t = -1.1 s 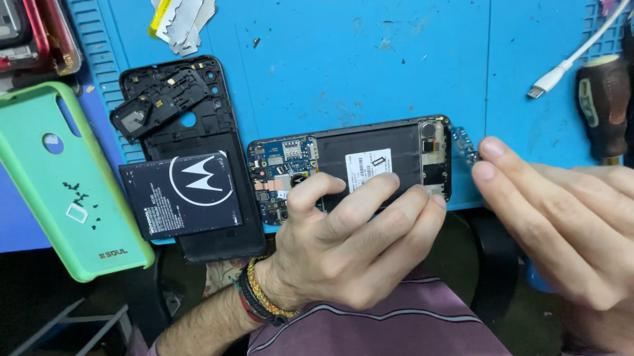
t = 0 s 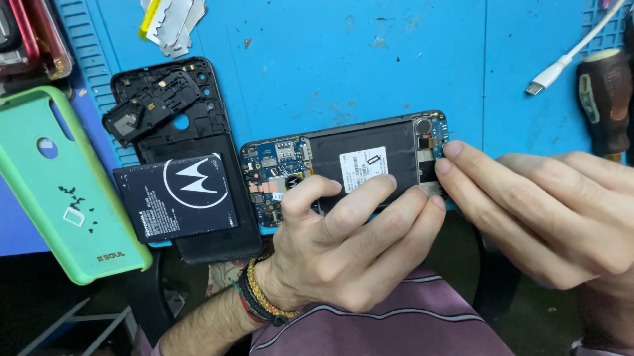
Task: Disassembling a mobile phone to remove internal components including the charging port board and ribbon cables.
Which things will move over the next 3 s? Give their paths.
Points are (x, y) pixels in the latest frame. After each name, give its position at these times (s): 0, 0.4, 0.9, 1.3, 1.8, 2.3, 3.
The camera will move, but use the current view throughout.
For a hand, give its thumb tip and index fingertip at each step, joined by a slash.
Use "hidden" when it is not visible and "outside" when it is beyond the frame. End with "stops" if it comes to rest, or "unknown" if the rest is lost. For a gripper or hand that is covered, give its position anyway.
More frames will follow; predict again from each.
right hand: (479, 217)/(442, 165) (477, 229)/(441, 168) (484, 227)/(444, 173) (471, 222)/(439, 173) (467, 224)/(439, 173) (471, 230)/(435, 175) (474, 226)/(437, 174)

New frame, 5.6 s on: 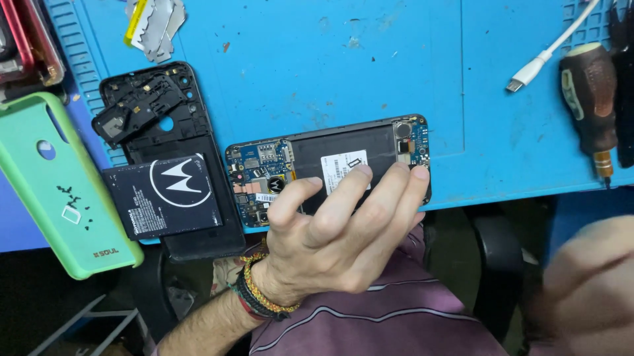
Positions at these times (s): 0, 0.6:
left hand: (420, 197)/(422, 173) (385, 208)/(357, 118)

